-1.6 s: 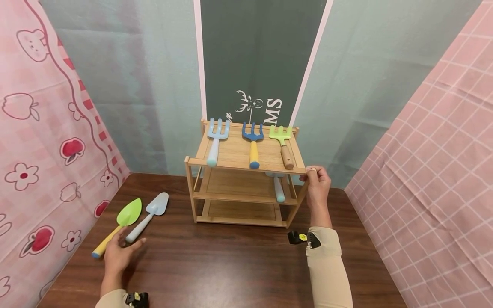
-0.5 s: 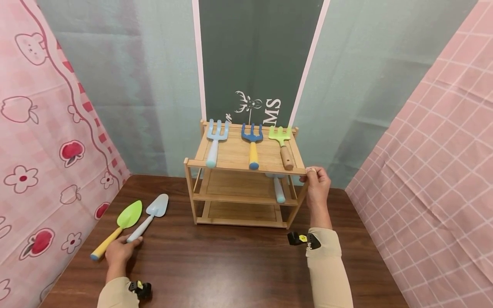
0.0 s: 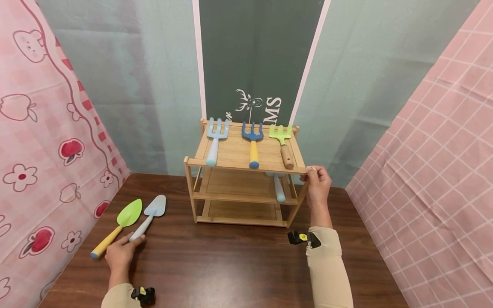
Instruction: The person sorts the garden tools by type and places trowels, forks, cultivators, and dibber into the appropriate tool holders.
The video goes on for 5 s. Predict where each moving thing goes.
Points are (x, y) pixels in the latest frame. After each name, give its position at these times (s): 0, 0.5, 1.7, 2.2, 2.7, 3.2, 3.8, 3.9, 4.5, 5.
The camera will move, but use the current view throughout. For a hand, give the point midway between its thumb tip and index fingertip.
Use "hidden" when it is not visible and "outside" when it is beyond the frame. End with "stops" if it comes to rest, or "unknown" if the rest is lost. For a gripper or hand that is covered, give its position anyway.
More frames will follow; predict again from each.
light blue trowel: (149, 218) (151, 223) (154, 222) (156, 224) (161, 223) (172, 222) (194, 218) (196, 218) (217, 212) (230, 205)
left hand: (137, 237) (140, 237) (144, 243) (146, 248) (148, 252) (158, 253) (183, 245) (185, 244) (210, 234) (227, 224)

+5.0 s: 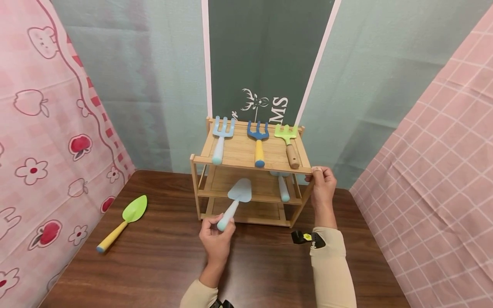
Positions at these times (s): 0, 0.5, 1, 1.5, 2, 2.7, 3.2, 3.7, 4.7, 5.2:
light blue trowel: (235, 204) (242, 195) (247, 187) (250, 181) stops
left hand: (232, 222) (242, 212) (250, 201) (255, 193) (256, 189) (259, 189) (260, 191) (260, 193) (261, 197) (255, 208)

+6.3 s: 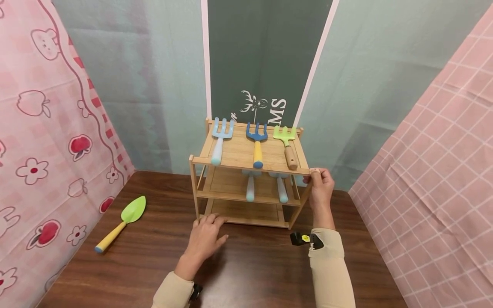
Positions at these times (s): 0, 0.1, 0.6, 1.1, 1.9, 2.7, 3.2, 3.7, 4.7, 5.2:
left hand: (231, 231) (227, 231) (207, 230) (189, 229) (160, 234) (132, 240) (121, 241) (109, 241) (103, 246) (104, 245)

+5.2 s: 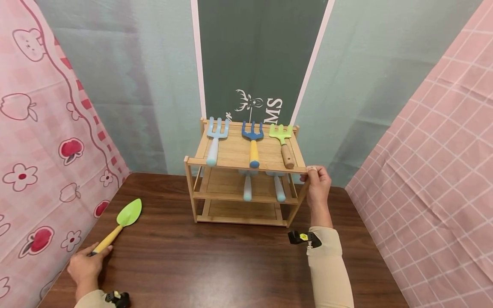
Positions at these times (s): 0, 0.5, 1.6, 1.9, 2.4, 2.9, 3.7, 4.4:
green trowel with yellow handle: (119, 227) (120, 227) (129, 222) (132, 221) (140, 217) (144, 218) (160, 221) (173, 225)
left hand: (100, 249) (101, 241) (120, 236) (124, 237) (130, 239) (135, 244) (152, 252) (166, 256)

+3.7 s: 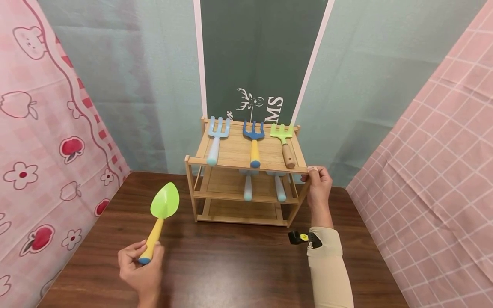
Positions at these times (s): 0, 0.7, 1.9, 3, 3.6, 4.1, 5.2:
green trowel with yellow handle: (160, 221) (173, 224) (197, 212) (210, 192) (212, 182) (214, 178) hidden
left hand: (152, 251) (166, 256) (191, 238) (209, 209) (212, 196) (214, 190) unknown

